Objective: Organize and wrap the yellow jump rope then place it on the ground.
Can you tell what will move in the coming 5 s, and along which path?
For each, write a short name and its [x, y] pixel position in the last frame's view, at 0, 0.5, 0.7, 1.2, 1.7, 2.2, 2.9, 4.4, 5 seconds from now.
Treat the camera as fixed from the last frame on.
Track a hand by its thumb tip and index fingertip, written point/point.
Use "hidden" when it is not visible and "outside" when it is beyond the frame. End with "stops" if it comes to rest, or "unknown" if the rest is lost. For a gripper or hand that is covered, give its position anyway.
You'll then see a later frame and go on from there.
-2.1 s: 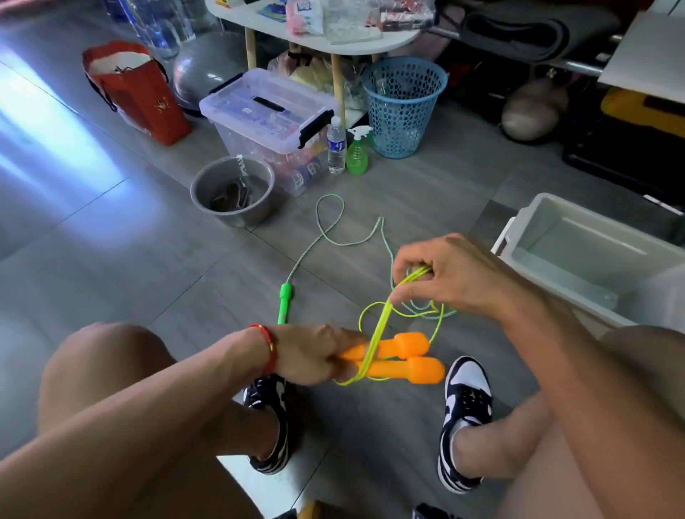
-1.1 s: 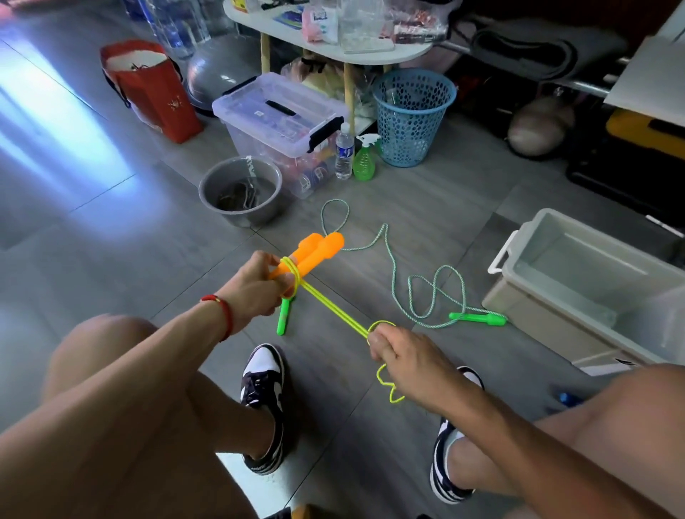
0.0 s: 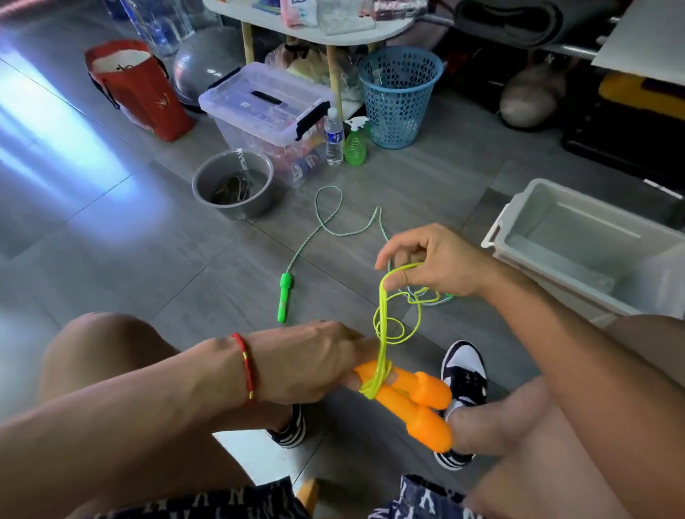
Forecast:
yellow jump rope with orange handles: [385, 385] [360, 281] [308, 248] [327, 264] [351, 246] [331, 248] [359, 277] [317, 268] [356, 312]
left hand: [361, 367]/[363, 358] [338, 293]/[327, 282] [295, 269]/[289, 273] [316, 278]/[316, 265] [353, 280]/[347, 248] [344, 256]/[341, 260] [364, 298]/[352, 275] [326, 279]/[322, 272] [358, 324]/[361, 293]
right hand: [380, 287]/[380, 270] [367, 298]/[360, 314] [349, 295]/[349, 326] [346, 276]/[338, 303] [347, 249]/[353, 271] [353, 265]/[362, 280] [363, 289]/[371, 280] [350, 302]/[347, 326] [364, 311]/[376, 299]

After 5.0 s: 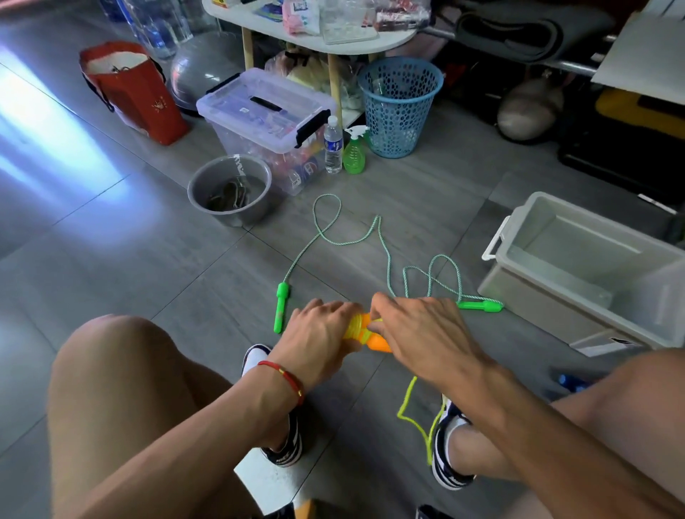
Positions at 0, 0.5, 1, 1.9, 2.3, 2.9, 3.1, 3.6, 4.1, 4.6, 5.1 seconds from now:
yellow jump rope with orange handles: [361, 330] [377, 353] [333, 290] [356, 331] [373, 350] [331, 288] [316, 286] [354, 291] [351, 294] [339, 283] [362, 285]
left hand: [362, 341]/[366, 308] [389, 372]/[388, 328] [339, 307]/[343, 279] [356, 341]/[361, 312] [390, 372]/[385, 334] [337, 291]/[337, 276] [322, 279]/[319, 274] [365, 296]/[353, 269] [362, 305]/[363, 303] [348, 292]/[331, 281] [372, 311]/[356, 266]
right hand: [370, 329]/[383, 317] [387, 326]/[393, 318] [382, 309]/[383, 325] [371, 332]/[380, 323] [384, 338]/[394, 325] [374, 311]/[366, 331] [347, 325]/[339, 350] [364, 281]/[359, 318] [364, 287]/[385, 328] [360, 295]/[384, 326] [355, 261]/[355, 275]

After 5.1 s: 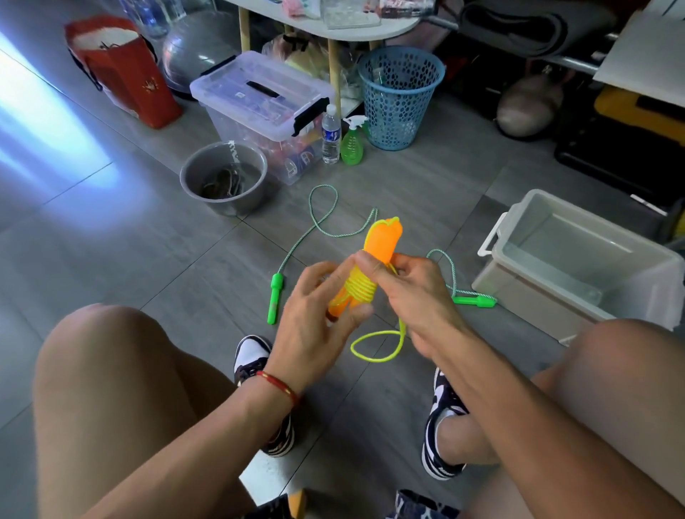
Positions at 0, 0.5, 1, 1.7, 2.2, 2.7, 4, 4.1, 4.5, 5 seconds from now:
yellow jump rope with orange handles: [362, 278] [323, 264] [330, 272] [372, 268] [353, 277] [358, 268] [353, 280] [343, 281] [350, 305] [344, 312]
left hand: [371, 305]/[356, 259] [324, 275]/[320, 274] [337, 285]/[314, 269] [368, 306]/[360, 262] [353, 285]/[355, 291] [346, 278]/[344, 278] [350, 300]/[330, 302] [342, 298]/[324, 296] [358, 322]/[360, 303] [351, 315]/[342, 295]
right hand: [356, 254]/[355, 268] [348, 281]/[370, 305] [341, 291]/[372, 322] [361, 272]/[359, 278] [347, 283]/[350, 300] [369, 269]/[371, 295] [357, 290]/[374, 322] [363, 299]/[379, 325] [347, 318]/[357, 313] [352, 321]/[358, 306]

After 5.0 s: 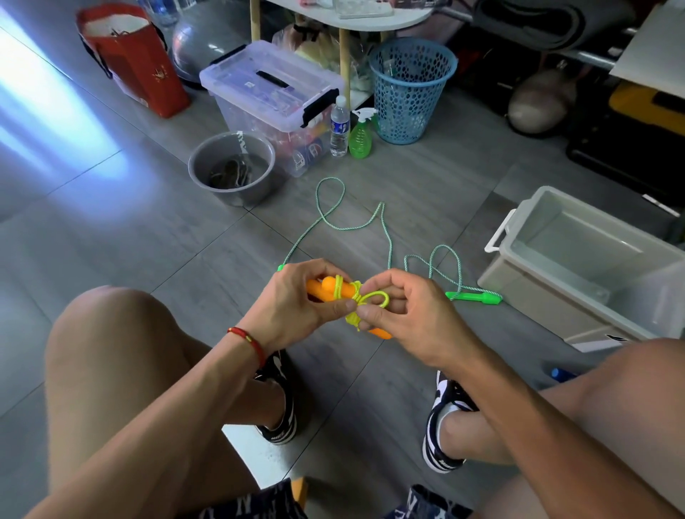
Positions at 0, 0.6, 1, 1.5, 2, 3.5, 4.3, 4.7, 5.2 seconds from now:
yellow jump rope with orange handles: [351, 301] [359, 320] [341, 307] [341, 310] [336, 314] [339, 318] [331, 313] [335, 319] [339, 311]
left hand: [358, 304]/[349, 284] [359, 303]/[340, 261] [360, 288]/[349, 237] [361, 286]/[351, 238] [353, 283]/[361, 246] [353, 284]/[363, 264] [346, 279]/[352, 250] [353, 285]/[363, 264] [354, 291]/[359, 243]
right hand: [358, 310]/[365, 295] [358, 288]/[375, 283] [365, 281]/[367, 284] [365, 278]/[372, 280] [357, 282]/[369, 272] [361, 285]/[371, 280] [351, 287]/[361, 278] [356, 285]/[368, 288] [364, 275]/[369, 278]

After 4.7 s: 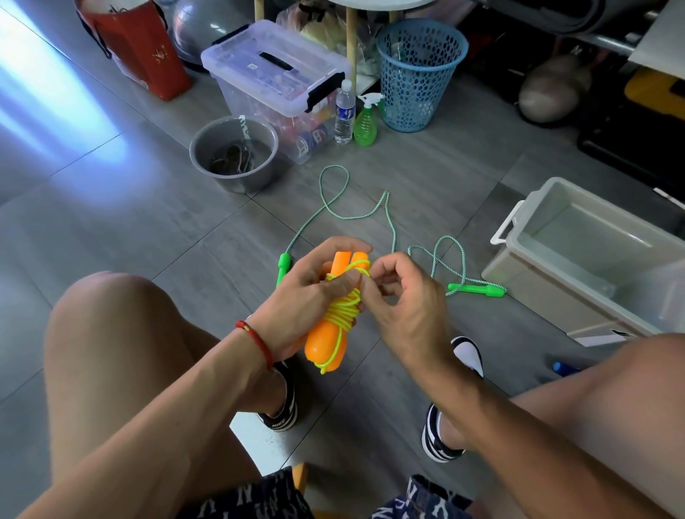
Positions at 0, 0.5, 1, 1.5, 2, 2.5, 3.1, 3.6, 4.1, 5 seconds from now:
yellow jump rope with orange handles: [339, 309] [343, 301] [352, 293] [351, 296] [345, 308] [346, 309] [342, 309] [344, 309] [352, 309] [362, 293]
left hand: [359, 275]/[369, 253] [359, 282]/[365, 232] [364, 277]/[381, 253] [361, 278]/[373, 263] [352, 285]/[361, 275] [361, 284]/[363, 276] [364, 263]/[341, 256] [363, 273]/[352, 260] [371, 281]/[371, 260] [372, 277]/[376, 258]
right hand: [362, 276]/[374, 279] [370, 265]/[375, 269] [383, 264]/[384, 260] [376, 270]/[373, 273] [363, 303]/[369, 279] [371, 290]/[374, 274] [364, 298]/[370, 299] [380, 285]/[382, 285] [377, 277]/[383, 275] [377, 286]/[373, 282]

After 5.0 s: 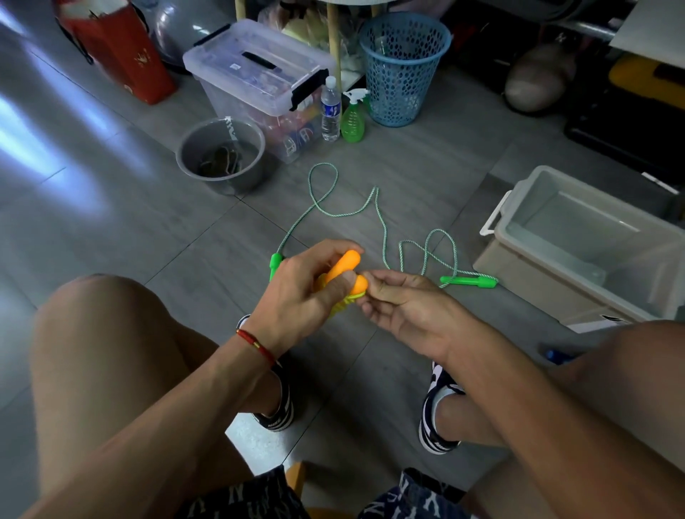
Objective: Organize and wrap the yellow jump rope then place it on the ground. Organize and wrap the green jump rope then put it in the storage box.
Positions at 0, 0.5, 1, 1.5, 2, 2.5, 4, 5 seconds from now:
yellow jump rope with orange handles: [340, 289] [378, 258] [634, 195] [651, 465] [615, 432] [623, 413] hidden hidden
green jump rope: [380, 216] [380, 216] [380, 216] [380, 216] [380, 216] [380, 216] [375, 190] [330, 237]
left hand: [354, 273]/[358, 253] [391, 283]/[377, 211] [561, 214]/[570, 157] [659, 360]/[663, 341] [658, 343]/[661, 333] [563, 232]/[574, 230] [377, 194]/[384, 197] [215, 224]/[217, 207]
right hand: [360, 282]/[356, 278] [401, 233]/[396, 239] [562, 229]/[562, 176] [625, 456]/[625, 469] [607, 432]/[585, 431] [582, 299]/[590, 303] [377, 181]/[377, 108] [271, 286]/[273, 279]

